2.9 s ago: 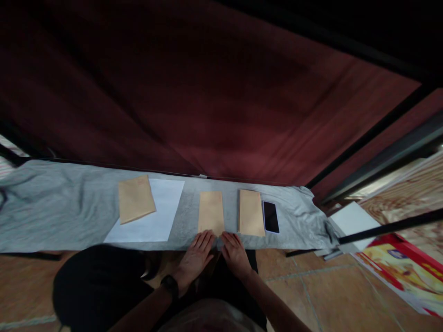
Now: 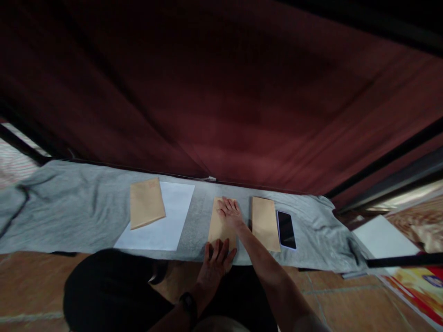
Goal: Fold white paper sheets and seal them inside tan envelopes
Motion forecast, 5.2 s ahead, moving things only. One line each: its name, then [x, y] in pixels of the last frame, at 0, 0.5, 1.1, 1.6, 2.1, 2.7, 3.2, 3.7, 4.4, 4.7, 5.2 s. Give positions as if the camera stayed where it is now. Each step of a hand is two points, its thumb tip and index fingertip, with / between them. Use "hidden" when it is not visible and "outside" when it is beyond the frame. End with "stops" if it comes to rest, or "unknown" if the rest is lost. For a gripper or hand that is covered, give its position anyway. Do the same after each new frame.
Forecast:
left hand: [223, 263]/[236, 251] [222, 266]/[231, 251] [216, 265]/[223, 250] [233, 223]/[236, 212] [236, 222]/[240, 212] [223, 263]/[227, 243] [215, 254]/[220, 245] [217, 245]/[221, 237] [223, 244]/[225, 253] [228, 259]/[231, 247] [223, 262]/[230, 245]
right hand: [220, 212]/[217, 203] [215, 229]/[211, 219] [223, 266]/[222, 246] [230, 270]/[225, 249] [231, 270]/[225, 248] [234, 267]/[227, 249] [234, 245]/[235, 235] [233, 238]/[225, 237] [233, 244]/[233, 234] [238, 247]/[237, 237] [226, 259]/[225, 243]

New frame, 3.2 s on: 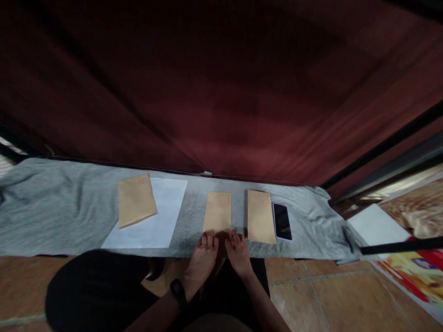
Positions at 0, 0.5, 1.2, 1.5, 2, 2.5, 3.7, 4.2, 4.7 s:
left hand: [209, 249]/[215, 240] [210, 240]/[215, 232] [217, 239]/[219, 248] [222, 254]/[225, 242] [218, 257]/[224, 240] [211, 263]/[218, 246] [202, 248]/[214, 241] [220, 242]/[225, 232] [230, 210]/[233, 200]
right hand: [229, 240]/[229, 229] [226, 233]/[219, 232] [227, 238]/[228, 229] [233, 242]/[232, 231] [220, 254]/[219, 239] [216, 260]/[217, 243] [221, 258]/[221, 242] [225, 259]/[224, 242] [230, 261]/[224, 243]

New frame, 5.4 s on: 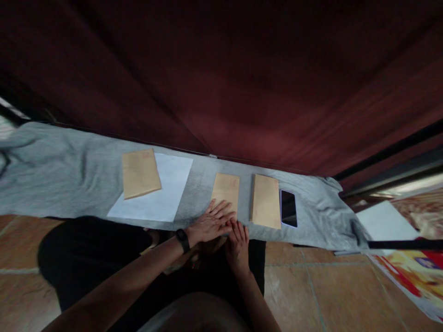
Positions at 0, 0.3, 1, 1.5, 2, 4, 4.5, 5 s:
tan envelope: [225, 196] [225, 196] [225, 198] [224, 198] [224, 197] [267, 202] stops
left hand: [229, 229]/[235, 214] [221, 242]/[229, 221] [214, 237]/[219, 217] [212, 221]/[208, 209] [213, 216]/[206, 214] [238, 233]/[233, 229] [230, 236]/[228, 235] [199, 217]/[203, 216]
right hand: [232, 240]/[228, 223] [229, 239]/[228, 223] [228, 239]/[230, 223] [227, 236]/[231, 222] [226, 230]/[228, 218] [269, 221]/[263, 228] [264, 216]/[258, 225] [248, 227]/[244, 229]

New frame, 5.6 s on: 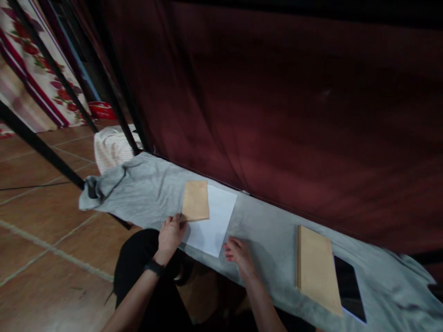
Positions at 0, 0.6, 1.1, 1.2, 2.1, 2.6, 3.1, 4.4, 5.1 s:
white paper sheet: [210, 218] [223, 230] [250, 242] stops
left hand: [183, 224]/[179, 218] [199, 241]/[195, 246] [225, 248]/[224, 244] [225, 245]/[223, 239] [242, 222]/[240, 210] [239, 220]/[240, 211] [242, 221]/[241, 210] [232, 271]/[246, 261] [223, 262]/[227, 260]
right hand: [226, 239]/[226, 243] [241, 248]/[243, 258] [275, 265]/[275, 260] [268, 257]/[268, 247] [257, 229]/[260, 220] [264, 215]/[266, 208] [252, 252]/[253, 237] [253, 283]/[252, 261] [273, 285]/[266, 278]

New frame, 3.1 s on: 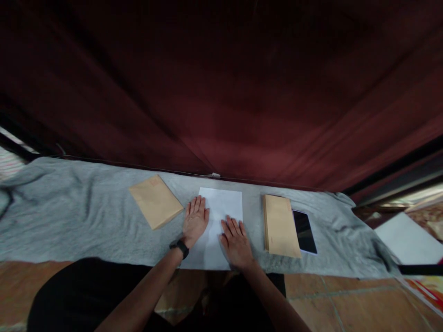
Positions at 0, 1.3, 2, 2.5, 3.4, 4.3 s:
white paper sheet: [217, 225] [217, 225] [218, 227] [219, 223] [220, 215] [219, 212]
left hand: [208, 210]/[205, 199] [203, 265]/[216, 250] [190, 263]/[195, 258] [193, 243]/[193, 244] [197, 220]/[193, 223] [199, 206]/[196, 209]
right hand: [222, 238]/[221, 223] [226, 268]/[222, 248] [244, 262]/[238, 257] [243, 244]/[240, 247] [241, 221]/[241, 222] [241, 208]/[241, 209]

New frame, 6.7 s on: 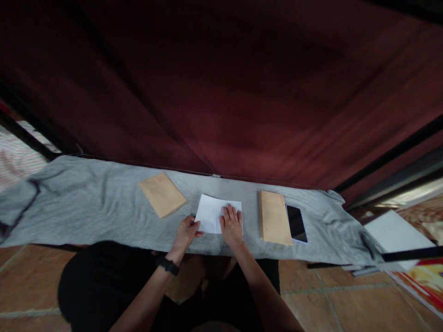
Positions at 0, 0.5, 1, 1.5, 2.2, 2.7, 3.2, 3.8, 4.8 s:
left hand: [200, 222]/[198, 224] [211, 218]/[211, 210] [218, 218]/[221, 206] [214, 214]/[213, 202] [218, 217]/[215, 204] [215, 220]/[217, 208] [209, 218]/[204, 205] stops
right hand: [222, 218]/[223, 208] [222, 218]/[223, 208] [221, 210]/[219, 203] [223, 212]/[226, 202] [233, 215]/[240, 204] [216, 215]/[218, 205] [231, 215]/[237, 204] [213, 220]/[216, 208] [230, 226]/[232, 213]

